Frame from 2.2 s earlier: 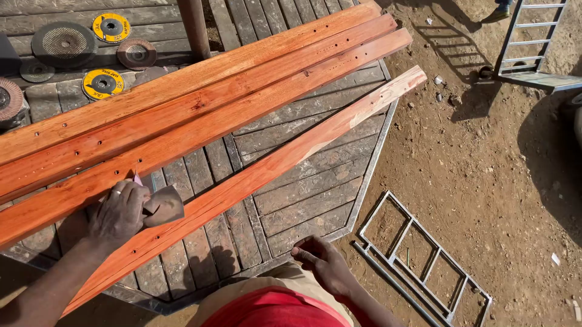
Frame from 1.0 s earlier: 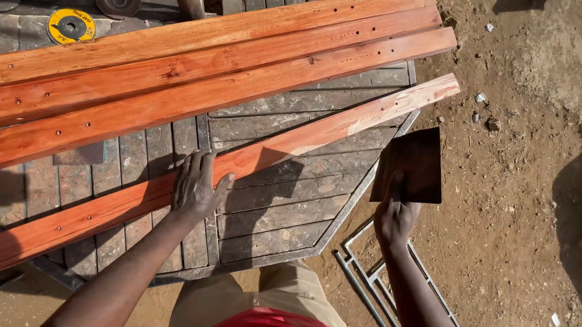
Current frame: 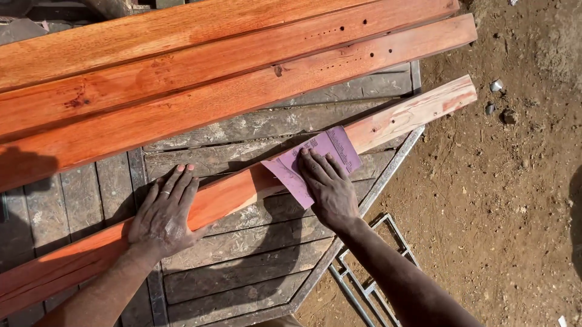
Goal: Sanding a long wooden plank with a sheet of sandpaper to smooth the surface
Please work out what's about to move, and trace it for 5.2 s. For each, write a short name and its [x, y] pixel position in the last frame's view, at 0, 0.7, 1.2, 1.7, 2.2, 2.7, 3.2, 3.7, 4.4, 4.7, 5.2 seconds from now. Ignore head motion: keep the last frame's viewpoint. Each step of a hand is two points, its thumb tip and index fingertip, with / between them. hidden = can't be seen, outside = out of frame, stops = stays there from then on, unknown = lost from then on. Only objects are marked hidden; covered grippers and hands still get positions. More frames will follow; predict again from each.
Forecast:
purple-backed sandpaper sheet: [311, 165] [386, 129] [347, 162] [468, 115] [448, 116] [472, 85] [455, 106] [416, 112] [392, 107] [392, 122] [300, 175]
long orange wooden plank with a pale end: [214, 202] [221, 199] [220, 200] [228, 192] [239, 189] [236, 185] [238, 185] [234, 187] [228, 190] [226, 192] [219, 194]
left hand: [213, 228]/[195, 181] [213, 224]/[195, 178] [211, 224]/[196, 177] [211, 223]/[197, 172] [214, 217]/[202, 171] [215, 212]/[200, 164] [199, 187]/[199, 167] [212, 213]/[200, 170] [211, 219]/[199, 167] stops
right hand: [308, 187]/[297, 165] [374, 156]/[371, 123] [344, 180]/[330, 159] [447, 139]/[454, 101] [419, 134]/[434, 105] [459, 106]/[461, 85] [428, 119]/[439, 95] [392, 139]/[400, 105] [381, 132]/[375, 103] [377, 150]/[371, 119] [299, 194]/[290, 168]

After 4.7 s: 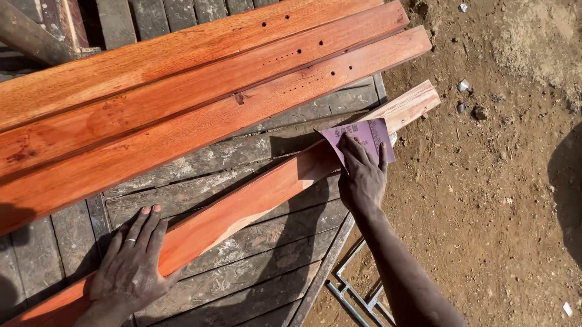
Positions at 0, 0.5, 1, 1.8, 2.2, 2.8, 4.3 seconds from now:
purple-backed sandpaper sheet: [358, 144] [271, 210] [308, 190] [221, 220] [222, 216] [194, 240] [112, 295]
long orange wooden plank with a pale end: [195, 236] [189, 238] [190, 235] [173, 242] [171, 244] [111, 289] outside
left hand: [186, 269]/[163, 216] [187, 268]/[162, 216] [185, 268]/[162, 217] [185, 267]/[159, 229] [186, 267]/[156, 224] [136, 312]/[78, 275] outside
right hand: [348, 172]/[337, 142] [272, 229]/[259, 203] [279, 213]/[295, 186] [221, 253]/[203, 232] [223, 249]/[198, 222] [191, 273]/[175, 252] [131, 322]/[98, 303]

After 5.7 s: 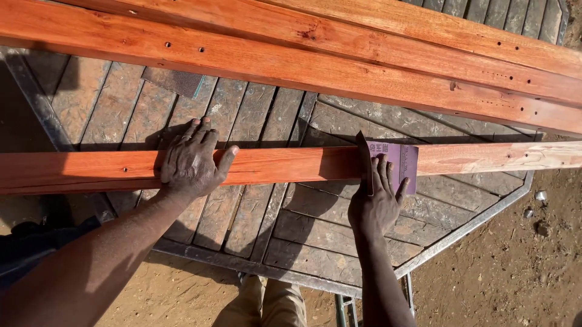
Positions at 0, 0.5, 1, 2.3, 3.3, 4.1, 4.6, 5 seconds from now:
purple-backed sandpaper sheet: [388, 166] [348, 155] [264, 146] [441, 145] [287, 143] [308, 100] [251, 124] [329, 160]
long orange wooden plank with a pale end: [268, 165] [269, 167] [234, 167] [269, 163] [220, 169] [258, 160] [290, 164] [375, 168]
left hand: [235, 148]/[217, 133] [229, 142]/[218, 136] [216, 159]/[208, 155] [221, 139]/[215, 138] [280, 161]/[280, 142] [334, 120]/[283, 76] [245, 142]/[210, 120] [335, 172]/[287, 154]
right hand: [365, 184]/[376, 159] [332, 176]/[337, 150] [245, 179]/[252, 145] [420, 168]/[421, 135] [312, 169]/[305, 140] [334, 156]/[332, 144] [341, 183]/[349, 144] [426, 198]/[417, 146]

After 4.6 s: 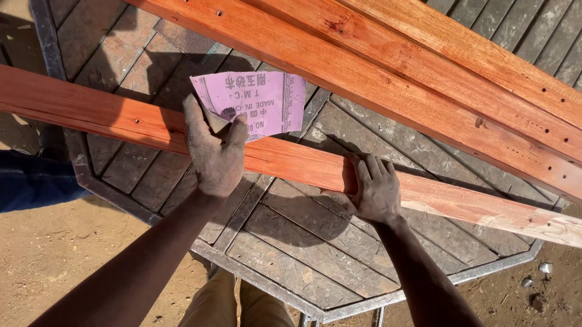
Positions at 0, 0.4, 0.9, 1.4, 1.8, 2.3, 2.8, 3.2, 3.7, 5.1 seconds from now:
purple-backed sandpaper sheet: [250, 105] [323, 167] [368, 203] [423, 205] [454, 216] [434, 203] [291, 183] [332, 198] [413, 195] [467, 216]
long orange wooden plank with a pale end: [282, 160] [372, 189] [350, 183] [351, 186] [358, 187] [358, 185] [355, 186] [364, 186] [360, 185] [419, 224]
left hand: [238, 123]/[207, 89] [325, 180]/[281, 149] [366, 218]/[344, 188] [186, 101]/[176, 108] [184, 100]/[174, 111] [181, 99]/[173, 110] [181, 98]/[172, 107] [181, 97]/[172, 109] [179, 94]/[168, 108] [237, 177]/[232, 168]
right hand: [332, 195]/[352, 157] [419, 237]/[424, 179] [358, 220]/[364, 204] [391, 216]/[386, 218] [431, 220]/[450, 200] [408, 208]/[424, 177] [291, 201]/[292, 169] [312, 211]/[329, 183] [397, 209]/[401, 178] [439, 229]/[440, 219]

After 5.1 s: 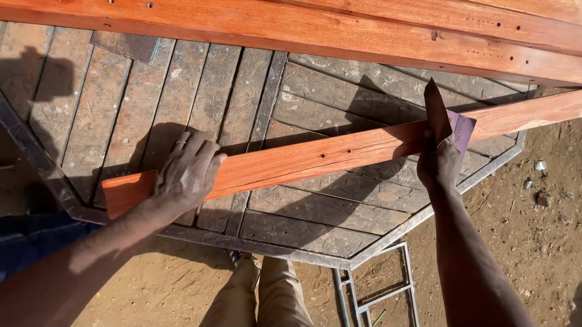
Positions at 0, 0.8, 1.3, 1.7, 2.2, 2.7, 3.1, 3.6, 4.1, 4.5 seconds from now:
purple-backed sandpaper sheet: [449, 127] [292, 177] [276, 194] [284, 180] [315, 155] [406, 135] [434, 131] [252, 183] [225, 195] [213, 184]
long orange wooden plank with a pale end: [405, 141] [411, 138] [411, 141] [411, 140] [406, 141] [383, 143] [397, 144] [392, 146] [383, 148] [404, 143]
left hand: [223, 156]/[215, 150] [136, 137]/[87, 129] [133, 140]/[87, 133] [134, 142]/[96, 140] [123, 137]/[92, 136] [120, 142]/[93, 135] [122, 144]/[97, 140] [122, 130]/[99, 129] [298, 199]/[275, 154] [267, 189]/[260, 156]
right hand: [429, 149]/[427, 140] [287, 197]/[284, 166] [275, 208]/[273, 183] [276, 208]/[280, 172] [321, 186]/[307, 147] [396, 157]/[402, 132] [445, 161]/[446, 152] [270, 207]/[251, 172] [331, 157]/[318, 142] [346, 117]/[352, 115]

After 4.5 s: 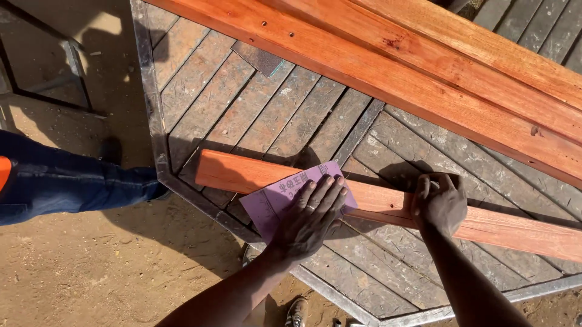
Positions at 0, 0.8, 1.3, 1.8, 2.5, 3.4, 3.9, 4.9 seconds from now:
purple-backed sandpaper sheet: [296, 198] [255, 219] [192, 197] [206, 191] [257, 220] [278, 230] [280, 216] [224, 197]
long orange wooden plank with a pale end: [477, 224] [480, 231] [484, 232] [479, 233] [479, 233] [481, 231] [482, 233] [492, 234]
left hand: [343, 221]/[346, 189] [295, 219]/[292, 202] [226, 178]/[217, 159] [242, 176]/[235, 158] [302, 211]/[288, 194] [317, 228]/[310, 210] [324, 211]/[315, 191] [272, 178]/[262, 162]

